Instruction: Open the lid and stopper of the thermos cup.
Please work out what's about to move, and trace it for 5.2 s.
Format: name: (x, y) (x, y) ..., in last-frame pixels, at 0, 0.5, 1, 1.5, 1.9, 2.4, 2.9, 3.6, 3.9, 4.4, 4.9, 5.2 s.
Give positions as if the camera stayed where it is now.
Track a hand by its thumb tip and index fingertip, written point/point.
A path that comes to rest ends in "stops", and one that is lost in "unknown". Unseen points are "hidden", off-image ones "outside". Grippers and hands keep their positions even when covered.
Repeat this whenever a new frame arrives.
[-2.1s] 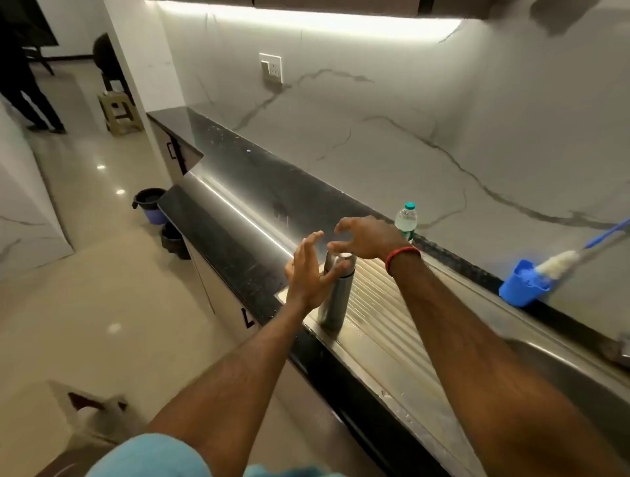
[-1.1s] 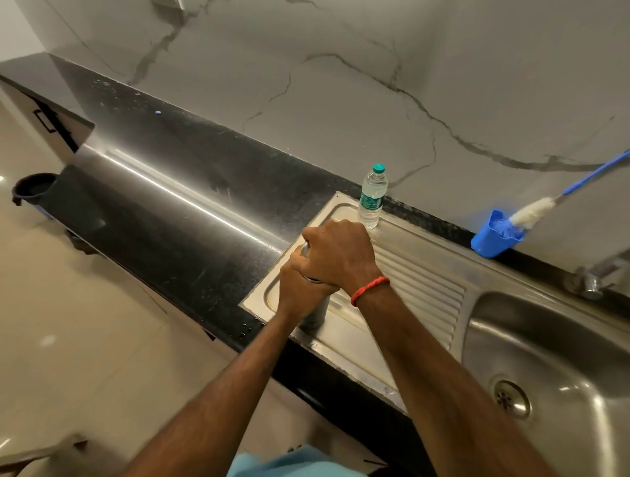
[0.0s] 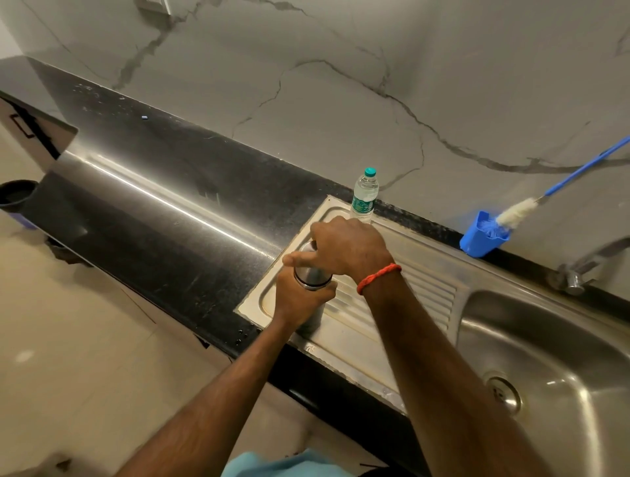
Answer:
steel cup-shaped thermos lid: (314, 266) (314, 263) (322, 244) (342, 259) (339, 283) stops
right hand: (287, 262)/(316, 246) (288, 270)/(309, 244) (335, 261)/(305, 235) (346, 275)/(329, 250) (345, 289)/(326, 271) (338, 295)/(328, 261) (282, 256)/(322, 256) (306, 274)/(299, 255) (313, 284)/(289, 261) (311, 280)/(291, 258) (314, 279)/(289, 259) (301, 276)/(308, 251)

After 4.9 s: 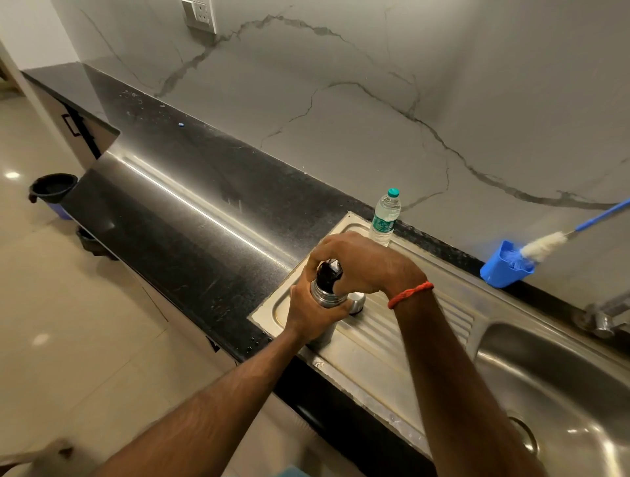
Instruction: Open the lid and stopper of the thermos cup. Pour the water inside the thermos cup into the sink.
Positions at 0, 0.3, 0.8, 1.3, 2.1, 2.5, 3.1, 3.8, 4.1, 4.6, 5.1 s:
stainless steel thermos body: (324, 314) (324, 314) (324, 315) (324, 315) (325, 311) (326, 309) (326, 308) (326, 307) (330, 298) (405, 287) (543, 334)
black thermos stopper: (329, 274) (330, 273) (330, 275) (329, 267) (377, 265) (380, 308) (378, 318) (384, 319) stops
left hand: (355, 300)/(330, 267) (354, 301)/(330, 273) (356, 301)/(335, 268) (354, 302)/(329, 272) (354, 303)/(329, 275) (355, 304)/(329, 276) (355, 304)/(330, 277) (349, 307)/(318, 284) (357, 294)/(326, 271) (436, 282)/(403, 251) (605, 346)/(549, 296)
right hand: (331, 295)/(308, 272) (319, 290)/(327, 266) (309, 281)/(326, 262) (317, 285)/(321, 255) (373, 288)/(367, 255) (383, 322)/(370, 299) (381, 328)/(372, 296) (320, 327)/(326, 283) (321, 313)/(336, 268) (386, 292)/(411, 244) (520, 336)/(564, 277)

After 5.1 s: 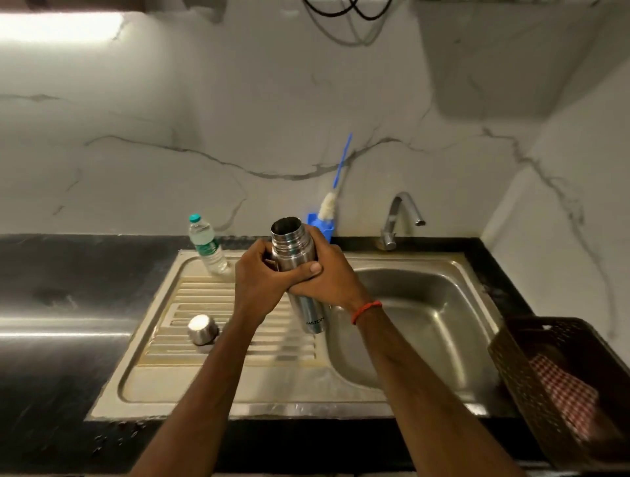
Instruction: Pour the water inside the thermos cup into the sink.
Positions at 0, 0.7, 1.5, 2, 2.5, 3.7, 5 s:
stainless steel thermos body: (299, 276) (421, 296) (474, 331) (477, 336) (479, 338) (490, 338) (499, 342)
left hand: (322, 265)/(294, 248) (415, 274)/(406, 272) (399, 290)/(388, 272) (394, 292)/(382, 270) (393, 292)/(381, 268) (400, 296)/(389, 271) (400, 298)/(389, 274)
right hand: (289, 286)/(296, 230) (396, 286)/(414, 232) (438, 305)/(464, 262) (442, 308)/(468, 266) (444, 307)/(467, 265) (451, 306)/(472, 263) (457, 306)/(478, 267)

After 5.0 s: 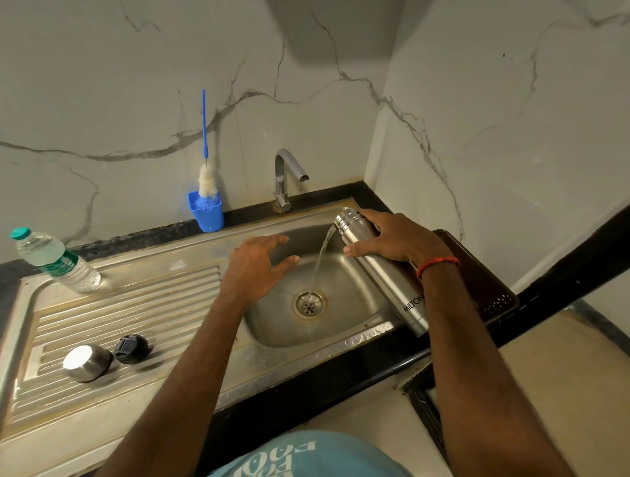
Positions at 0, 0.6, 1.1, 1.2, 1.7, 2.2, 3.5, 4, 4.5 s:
stainless steel thermos body: (385, 269) (388, 270) (388, 274) (388, 274) (390, 276) (396, 278) (399, 280) (398, 277) (396, 273)
left hand: (298, 257)/(284, 236) (300, 258)/(286, 237) (296, 260)/(283, 239) (297, 260)/(283, 239) (298, 261)/(284, 238) (298, 262)/(285, 239) (307, 270)/(295, 248) stops
right hand: (346, 249)/(358, 208) (348, 251)/(359, 210) (348, 252)/(357, 211) (349, 253)/(356, 211) (349, 256)/(357, 213) (356, 263)/(361, 226) stops

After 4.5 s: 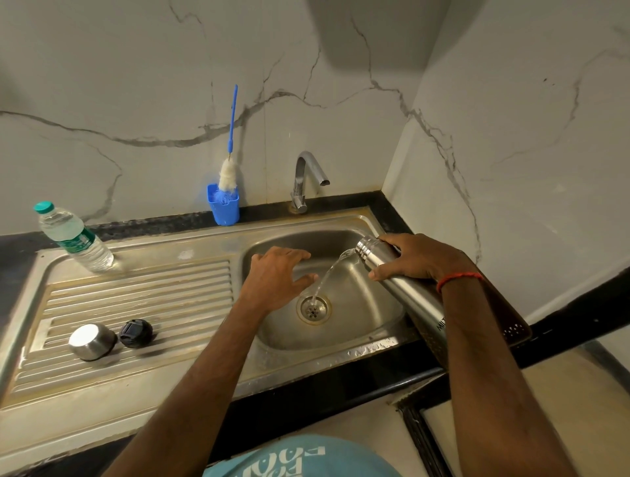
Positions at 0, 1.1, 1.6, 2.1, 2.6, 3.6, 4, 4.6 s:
stainless steel thermos body: (409, 290) (405, 289) (400, 299) (388, 302) (392, 289) (332, 275) (308, 251) (257, 232)
left hand: (317, 274)/(308, 249) (311, 271)/(301, 248) (309, 271)/(299, 249) (308, 278)/(298, 254) (312, 285)/(302, 261) (332, 282)/(305, 266) (321, 262)/(298, 236) (276, 240)/(252, 214)
right hand: (370, 277)/(377, 238) (368, 282)/(371, 250) (363, 294)/(366, 269) (352, 300)/(359, 281) (354, 310)/(362, 291) (301, 267)/(309, 220) (280, 244)/(295, 198) (268, 227)/(257, 193)

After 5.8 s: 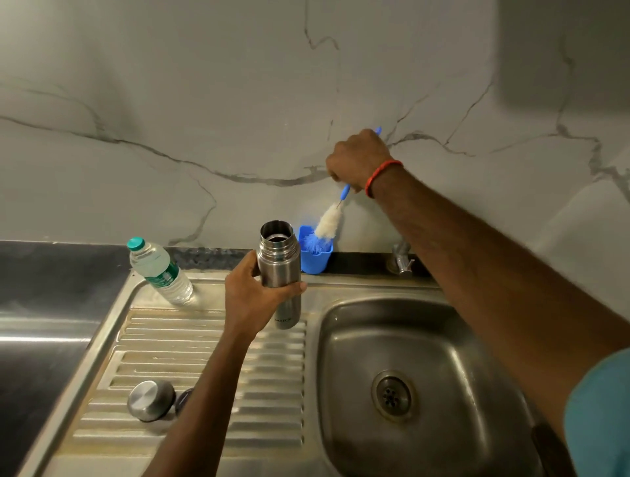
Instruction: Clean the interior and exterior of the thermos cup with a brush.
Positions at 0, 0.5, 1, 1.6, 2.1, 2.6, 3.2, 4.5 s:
stainless steel thermos body: (282, 274) (284, 286) (279, 306) (313, 349) (330, 362) (335, 369) (323, 347) (306, 327)
blue and white bottle brush: (343, 198) (333, 190) (368, 162) (493, 156) (511, 179) (515, 203) (400, 275) (428, 289)
left hand: (304, 285)/(278, 258) (305, 301)/(281, 267) (297, 318)/(278, 287) (343, 353)/(315, 309) (364, 366)/(345, 315) (363, 371)/(345, 318) (360, 357)/(342, 306) (363, 350)/(361, 290)
right hand: (354, 170)/(345, 172) (364, 159)/(351, 166) (414, 128)/(412, 137) (550, 126)/(574, 98) (585, 138)/(603, 116) (571, 177)/(591, 157) (423, 265)/(441, 255) (443, 292)/(464, 295)

